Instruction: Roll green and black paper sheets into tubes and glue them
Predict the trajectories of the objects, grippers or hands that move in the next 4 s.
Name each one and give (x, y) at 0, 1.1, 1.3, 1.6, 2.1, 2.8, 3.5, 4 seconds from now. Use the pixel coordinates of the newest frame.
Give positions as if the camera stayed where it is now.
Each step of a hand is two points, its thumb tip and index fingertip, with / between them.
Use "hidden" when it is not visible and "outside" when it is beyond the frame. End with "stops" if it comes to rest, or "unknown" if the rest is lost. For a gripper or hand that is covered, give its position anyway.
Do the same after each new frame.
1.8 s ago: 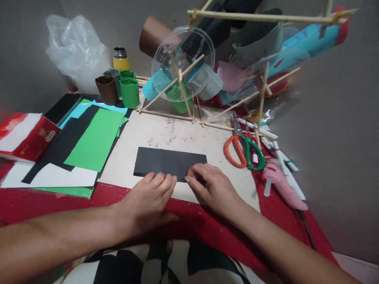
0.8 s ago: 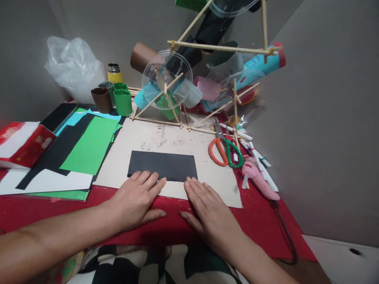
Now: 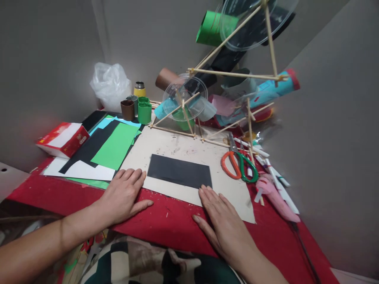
black paper sheet: (179, 172) (197, 174) (191, 181) (183, 173) (177, 177) (189, 152) (201, 140) (195, 175)
left hand: (151, 200)/(146, 174) (186, 146)/(183, 142) (200, 155)/(194, 155) (196, 150)/(179, 156) (181, 157)/(173, 164) (170, 142)/(172, 144) (156, 120)/(162, 114) (171, 148)/(183, 153)
right hand: (198, 214)/(199, 190) (248, 158)/(240, 135) (207, 137)/(199, 133) (202, 129)/(201, 140) (185, 142)/(192, 152) (210, 121)/(216, 135) (248, 107)/(243, 113) (215, 148)/(203, 146)

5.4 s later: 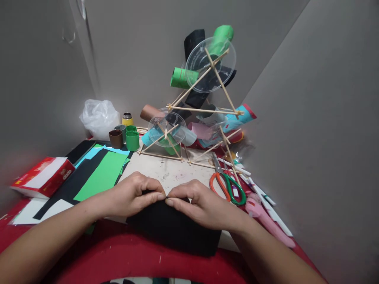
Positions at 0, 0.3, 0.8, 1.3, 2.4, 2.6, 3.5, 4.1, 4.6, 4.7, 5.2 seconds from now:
black paper sheet: (175, 226) (170, 217) (165, 222) (161, 201) (159, 219) (163, 209) (152, 153) (157, 157) (162, 162) (167, 159) (189, 143)
left hand: (165, 197)/(164, 206) (162, 187)/(156, 197) (161, 200)/(153, 210) (151, 183)/(140, 190) (161, 202)/(156, 205) (160, 193)/(154, 195) (143, 155)/(136, 159) (158, 168)/(154, 178) (159, 170)/(158, 190) (153, 163)/(155, 182) (118, 140)/(126, 154)
right hand: (168, 202)/(184, 215) (173, 197)/(191, 209) (167, 203)/(182, 213) (186, 185)/(204, 193) (182, 178)/(185, 189) (188, 165)/(189, 175) (169, 185)/(166, 163) (166, 177)/(165, 189) (170, 175)/(168, 192) (174, 172)/(173, 188) (197, 157)/(193, 174)

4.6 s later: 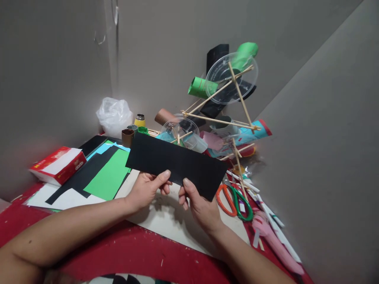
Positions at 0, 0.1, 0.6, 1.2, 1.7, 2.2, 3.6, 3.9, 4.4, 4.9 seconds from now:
black paper sheet: (176, 164) (181, 162) (205, 149) (175, 161) (177, 206) (183, 178) (183, 182) (184, 183) (179, 174) (177, 181)
left hand: (173, 171)/(169, 191) (167, 164)/(166, 183) (136, 138)/(141, 152) (165, 160)/(163, 179) (171, 186)/(167, 188) (172, 175)/(169, 176) (161, 174)/(173, 169) (162, 181)/(177, 177) (160, 167)/(162, 169) (166, 177)/(160, 175)
right hand: (183, 178)/(179, 195) (187, 175)/(183, 191) (213, 164)/(206, 181) (174, 195)/(171, 194) (178, 210)/(170, 188) (178, 198)/(172, 198) (187, 183)/(186, 192) (187, 181)/(188, 191) (202, 169)/(194, 170) (187, 183)/(182, 171)

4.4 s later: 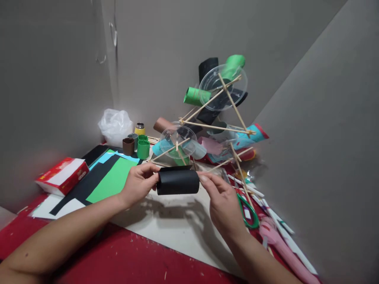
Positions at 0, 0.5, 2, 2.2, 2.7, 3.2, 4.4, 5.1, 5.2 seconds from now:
black paper sheet: (178, 181) (176, 187) (186, 193) (181, 189) (181, 191) (192, 180) (181, 204) (179, 172) (184, 178)
left hand: (159, 174)/(161, 175) (166, 184)/(159, 181) (171, 187)/(166, 199) (174, 186)/(168, 196) (175, 192)/(175, 196) (170, 177)/(172, 175) (171, 179)/(158, 193) (165, 177)/(154, 194) (167, 182)/(156, 199)
right hand: (199, 175)/(192, 176) (185, 189)/(180, 178) (186, 186)/(182, 186) (181, 190)/(178, 188) (183, 187)/(180, 189) (194, 179)/(191, 184) (197, 200)/(184, 193) (195, 178)/(188, 181) (189, 184)/(186, 191)

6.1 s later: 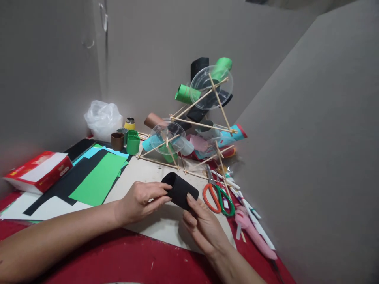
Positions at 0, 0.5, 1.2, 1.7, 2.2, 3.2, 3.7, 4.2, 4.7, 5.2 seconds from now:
black paper sheet: (180, 191) (177, 191) (178, 190) (176, 186) (179, 187) (175, 209) (175, 210) (181, 196) (175, 182) (175, 185)
left hand: (168, 200)/(172, 199) (161, 199)/(164, 199) (172, 193)/(167, 196) (170, 191)/(167, 192) (172, 202)/(171, 201) (167, 220)/(184, 205) (171, 217)/(178, 216) (172, 197)/(171, 199) (168, 181)/(163, 184) (168, 183)/(162, 185)
right hand: (185, 195)/(182, 198) (184, 192)/(184, 197) (180, 193)/(173, 198) (184, 192)/(180, 199) (190, 196)/(185, 200) (179, 222)/(177, 228) (181, 219)/(175, 221) (199, 204)/(195, 190) (186, 196)/(178, 190) (187, 199)/(184, 192)

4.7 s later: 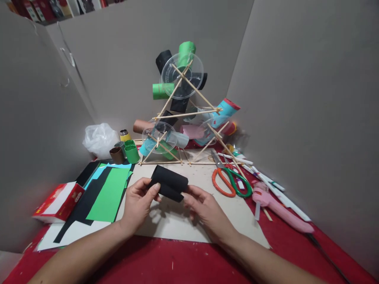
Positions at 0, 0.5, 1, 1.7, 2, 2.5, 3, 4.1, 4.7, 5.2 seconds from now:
black paper sheet: (169, 183) (170, 185) (174, 192) (169, 194) (170, 195) (171, 195) (172, 195) (175, 186) (175, 200) (173, 197)
left hand: (161, 184)/(159, 188) (161, 186)/(159, 189) (167, 195)/(162, 196) (162, 199)/(162, 218) (160, 198)/(161, 216) (163, 195)/(164, 202) (163, 194)/(165, 202) (153, 194)/(158, 188) (156, 192)/(163, 188) (158, 194)/(164, 189)
right hand: (182, 193)/(178, 188) (184, 196)/(183, 189) (181, 198)/(179, 203) (179, 202)/(181, 198) (178, 204)/(181, 204) (182, 204)/(184, 206) (182, 203)/(183, 206) (188, 193)/(188, 191) (183, 197)/(187, 205) (182, 196)/(184, 201)

